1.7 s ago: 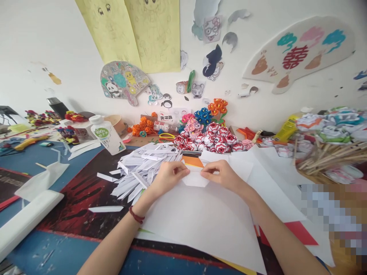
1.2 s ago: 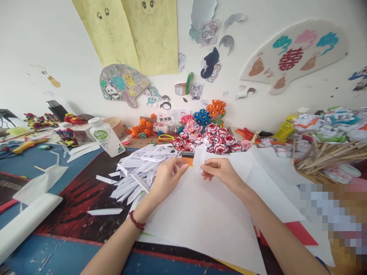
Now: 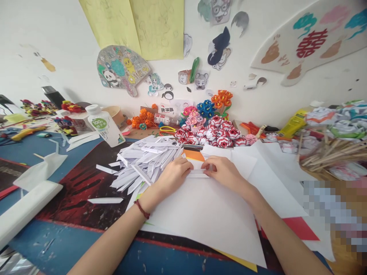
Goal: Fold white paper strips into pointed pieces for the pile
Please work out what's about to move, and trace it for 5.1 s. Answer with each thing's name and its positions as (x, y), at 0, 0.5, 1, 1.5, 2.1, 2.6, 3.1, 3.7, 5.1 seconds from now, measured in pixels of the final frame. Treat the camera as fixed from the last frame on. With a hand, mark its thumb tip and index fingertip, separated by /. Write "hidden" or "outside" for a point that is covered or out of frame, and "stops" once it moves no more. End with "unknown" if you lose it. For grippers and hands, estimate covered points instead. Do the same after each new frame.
left hand: (190, 170)/(194, 171) (193, 175)/(191, 175) (192, 177)/(188, 179) (192, 177)/(191, 177) (187, 173)/(189, 174) (193, 170)/(191, 169) (192, 173)/(192, 173) (187, 179)/(184, 182) (194, 171)/(193, 176)
right hand: (206, 171)/(203, 171) (208, 171)/(203, 174) (204, 173)/(206, 179) (206, 176)/(207, 181) (206, 176)/(207, 181) (206, 175)/(207, 181) (207, 172)/(206, 175) (210, 177)/(205, 183) (203, 172)/(198, 177)

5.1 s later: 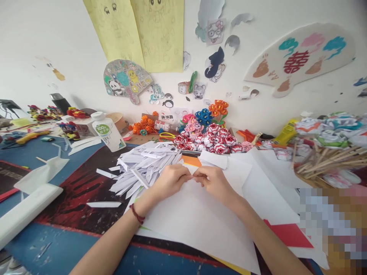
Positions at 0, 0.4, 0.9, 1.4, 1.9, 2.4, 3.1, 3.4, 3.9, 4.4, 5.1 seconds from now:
white folded paper piece: (192, 176) (193, 170) (158, 146) (158, 145) hidden hidden hidden hidden hidden hidden hidden
white creased paper strip: hidden hidden (211, 158) (211, 158) (211, 159) (212, 158) (191, 162) (189, 165) (193, 179) (192, 180) (191, 182)
left hand: (191, 175)/(190, 180) (187, 170)/(187, 174) (158, 149)/(161, 147) (162, 154)/(166, 145) (170, 158)/(175, 151) (174, 162)/(181, 157) (193, 166)/(197, 162) (192, 167)/(195, 165) (198, 173)/(200, 172) (196, 169)/(196, 172) (197, 171)/(195, 175)
right hand: (199, 177)/(195, 182) (205, 170)/(197, 172) (220, 158)/(214, 157) (218, 162)/(215, 161) (219, 161)/(220, 166) (222, 160)/(220, 164) (193, 170)/(195, 174) (193, 173)/(197, 173) (198, 168)/(198, 171) stops

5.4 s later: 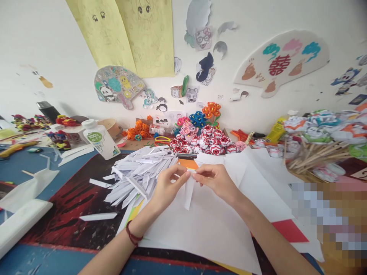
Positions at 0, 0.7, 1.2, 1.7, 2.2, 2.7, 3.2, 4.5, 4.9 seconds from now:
white creased paper strip: (189, 189) (189, 194) (188, 191) (193, 187) (202, 173) (198, 174) (189, 185) (200, 166) (190, 175)
left hand: (190, 172)/(189, 176) (189, 173)/(189, 182) (188, 174)/(187, 183) (194, 177)/(194, 186) (195, 178)/(192, 189) (186, 171)/(188, 173) (189, 176)/(191, 183) (187, 172)/(188, 172) (181, 169)/(181, 173)
right hand: (193, 175)/(192, 179) (193, 175)/(196, 179) (195, 172)/(197, 178) (198, 167)/(198, 172) (211, 157)/(209, 160) (206, 159)/(208, 165) (198, 167)/(197, 173) (210, 156)/(208, 160) (197, 173)/(198, 179)

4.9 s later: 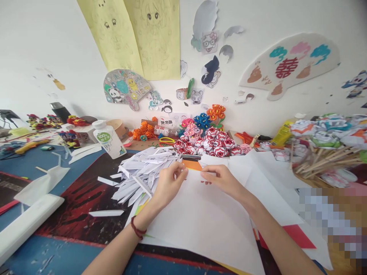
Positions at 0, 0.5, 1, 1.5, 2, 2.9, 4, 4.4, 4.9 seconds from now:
white creased paper strip: (195, 176) (198, 179) (200, 168) (201, 172) (196, 179) (200, 181) stops
left hand: (186, 170)/(186, 174) (185, 170)/(185, 173) (188, 167)/(187, 171) (196, 177)/(198, 176) (193, 172)/(193, 180) (189, 173)/(192, 170) (192, 171)/(189, 173) (190, 169)/(191, 172) (188, 169)/(188, 172)
right hand: (202, 175)/(202, 180) (207, 178)/(208, 184) (201, 171)/(196, 162) (203, 172)/(196, 170) (200, 172)/(196, 176) (196, 173)/(195, 177) (195, 176)/(209, 185) stops

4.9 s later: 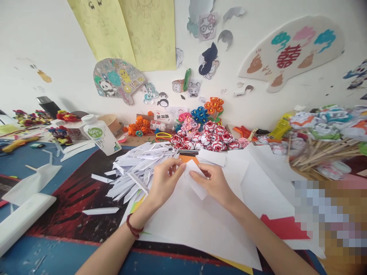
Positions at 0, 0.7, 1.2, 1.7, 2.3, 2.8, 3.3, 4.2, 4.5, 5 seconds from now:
white creased paper strip: (196, 180) (198, 182) (198, 182) (200, 188) (200, 185) (205, 178) (199, 187) (200, 181) (193, 159) (188, 156)
left hand: (184, 165)/(185, 168) (187, 167)/(187, 169) (185, 165)/(186, 170) (187, 170)/(188, 176) (186, 174)/(186, 179) (184, 177)/(185, 182) (187, 169)/(188, 172) (189, 170)/(188, 173) (182, 162)/(179, 163) (191, 173)/(191, 172)
right hand: (193, 172)/(203, 181) (191, 172)/(200, 180) (193, 172)/(202, 180) (190, 173)/(192, 180) (193, 171)/(193, 175) (201, 162)/(202, 168) (192, 172)/(198, 180) (192, 173)/(195, 179) (200, 160)/(201, 160) (196, 166)/(196, 172)

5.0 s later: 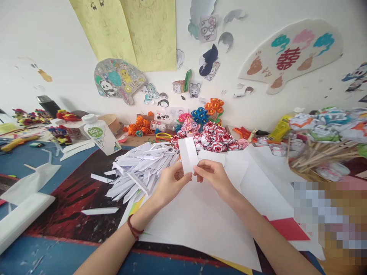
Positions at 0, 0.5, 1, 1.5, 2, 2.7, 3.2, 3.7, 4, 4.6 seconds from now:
white creased paper strip: (189, 157) (190, 156) (190, 154) (194, 157) (195, 158) (195, 158) (198, 160) stops
left hand: (192, 173)/(192, 173) (183, 175)/(191, 175) (188, 167)/(185, 165) (187, 167)/(184, 176) (186, 167)/(181, 176) (186, 168)/(182, 177) (188, 169)/(185, 179) (191, 169)/(190, 180) (193, 172)/(188, 183) (188, 168)/(187, 174)
right hand: (196, 166)/(196, 172) (197, 166)/(200, 172) (194, 170)/(193, 173) (193, 170)/(191, 174) (193, 170)/(189, 176) (194, 171)/(190, 176) (193, 172)/(191, 175) (196, 170)/(194, 175) (195, 169)/(195, 175) (193, 173)/(194, 176)

